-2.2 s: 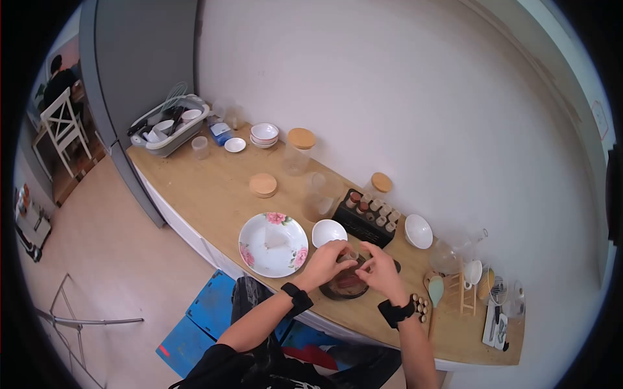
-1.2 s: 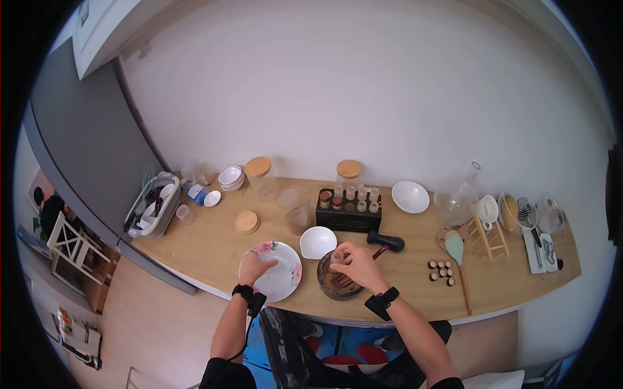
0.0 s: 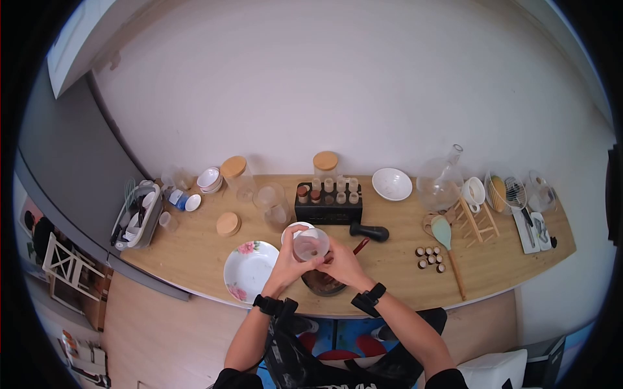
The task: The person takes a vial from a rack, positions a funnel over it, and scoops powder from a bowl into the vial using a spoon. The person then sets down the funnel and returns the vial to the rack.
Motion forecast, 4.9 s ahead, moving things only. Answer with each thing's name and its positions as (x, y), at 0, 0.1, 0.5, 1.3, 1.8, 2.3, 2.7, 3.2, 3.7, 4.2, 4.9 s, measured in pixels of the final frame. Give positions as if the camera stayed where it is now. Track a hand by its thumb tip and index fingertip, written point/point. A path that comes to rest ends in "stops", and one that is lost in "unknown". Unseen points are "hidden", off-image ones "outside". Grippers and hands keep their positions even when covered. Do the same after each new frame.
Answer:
red spoon: (353, 254) (353, 254) (350, 258) (356, 256) (363, 255) (376, 219) (352, 223) (357, 221) (353, 252) (356, 257) (376, 218)
right hand: (315, 264)/(318, 244) (334, 255)/(340, 236) (354, 246)/(356, 246) (352, 256)/(352, 252) (370, 244)/(366, 247) (388, 205)/(380, 208) (353, 218)/(350, 214) (368, 218)/(364, 214) (358, 253)/(356, 250) (358, 248)/(356, 251) (390, 207)/(383, 209)

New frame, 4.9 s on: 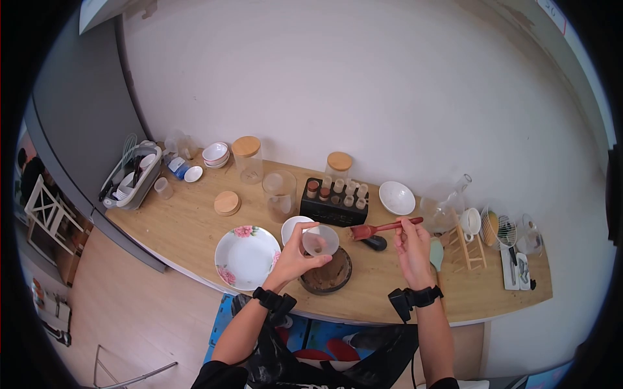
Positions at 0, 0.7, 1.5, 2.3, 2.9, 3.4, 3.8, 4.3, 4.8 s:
red spoon: (385, 228) (357, 223) (369, 255) (350, 262) (381, 224) (356, 220) (357, 221) (364, 266) (355, 268)
right hand: (406, 219)/(398, 220) (378, 219)/(372, 216) (384, 250)/(381, 249) (361, 252)/(355, 255) (402, 215)/(393, 216) (379, 217)/(372, 213) (378, 219)/(371, 215) (379, 261)/(376, 260) (362, 261)/(358, 265)

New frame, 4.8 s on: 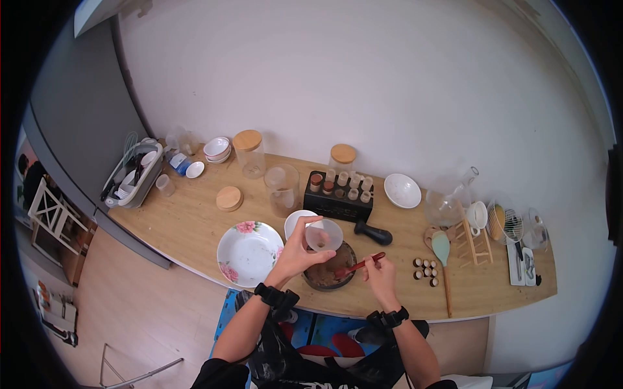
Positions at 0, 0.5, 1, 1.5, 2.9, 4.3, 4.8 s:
red spoon: (359, 265) (376, 251) (365, 214) (361, 214) (367, 256) (362, 213) (366, 219)
right hand: (367, 257)/(363, 261) (396, 240)/(390, 243) (389, 205)/(382, 205) (386, 211)/(379, 208) (383, 245)/(376, 249) (388, 210)/(381, 208) (391, 217)/(383, 214)

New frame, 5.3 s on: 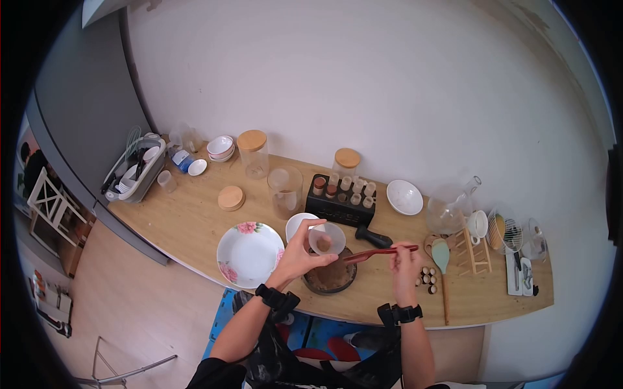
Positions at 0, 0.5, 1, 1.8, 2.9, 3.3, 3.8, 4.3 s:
translucent plastic funnel: (326, 239) (328, 241) (325, 239) (326, 224) (327, 226) (322, 249) (323, 256) (271, 236)
red spoon: (379, 252) (354, 260) (339, 269) stops
left hand: (335, 257)/(325, 222) (336, 260)/(328, 222) (333, 257)/(325, 220) (335, 240)/(325, 201) (336, 246)/(325, 207) (333, 270)/(319, 232) (319, 269)/(334, 253) (287, 249)/(264, 223)
right hand: (402, 245)/(395, 245) (358, 252)/(360, 250) (320, 256)/(322, 243) (319, 244)/(322, 225) (321, 247)/(324, 232) (329, 248)/(334, 236) (336, 243)/(343, 234) (331, 245)/(339, 236)

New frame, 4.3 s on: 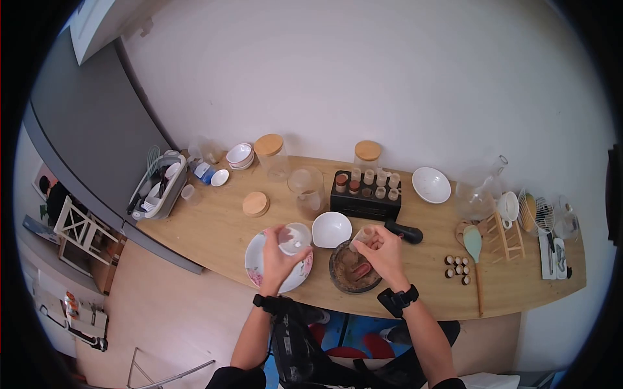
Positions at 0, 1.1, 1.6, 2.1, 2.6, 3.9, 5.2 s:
translucent plastic funnel: (294, 239) (284, 257) stops
clear vial: (361, 238) (346, 234) (346, 234) (346, 234) (353, 223) hidden (298, 175)
left hand: (311, 251)/(286, 227) (337, 252)/(333, 229) (342, 246)/(337, 231) (342, 246)/(338, 232) (339, 249)/(334, 233) (300, 176)/(304, 175) (302, 183)/(298, 171)
right hand: (356, 243)/(363, 233) (339, 240)/(346, 226) (338, 242)/(344, 230) (338, 242)/(344, 232) (353, 221)/(354, 215) (388, 251)/(387, 240) (375, 254)/(374, 243)

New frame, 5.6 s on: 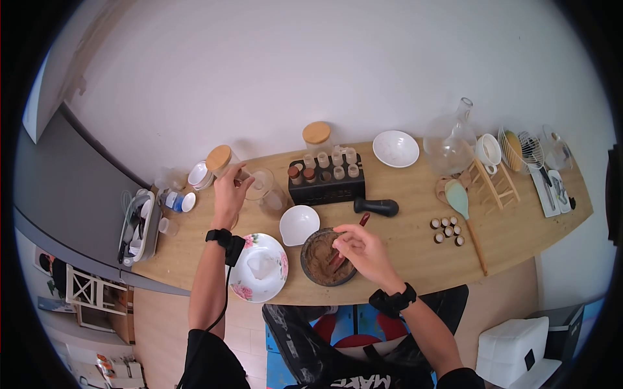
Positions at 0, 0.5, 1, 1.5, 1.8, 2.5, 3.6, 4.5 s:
clear vial: (244, 179) (242, 181) (243, 183) (251, 183) (248, 181) (244, 182) (232, 182) (296, 157)
left hand: (252, 180)/(244, 165) (248, 181)/(238, 173) (245, 182)/(234, 175) (247, 178)/(238, 163) (249, 177)/(239, 161) (250, 178)/(234, 169) (223, 184)/(217, 194) (307, 161)/(302, 145)
right hand: (337, 242)/(335, 230) (337, 243)/(335, 231) (336, 246)/(334, 235) (337, 250)/(335, 240) (340, 245)/(339, 235) (343, 246)/(340, 235) (341, 249)/(337, 239) (351, 262)/(345, 250)

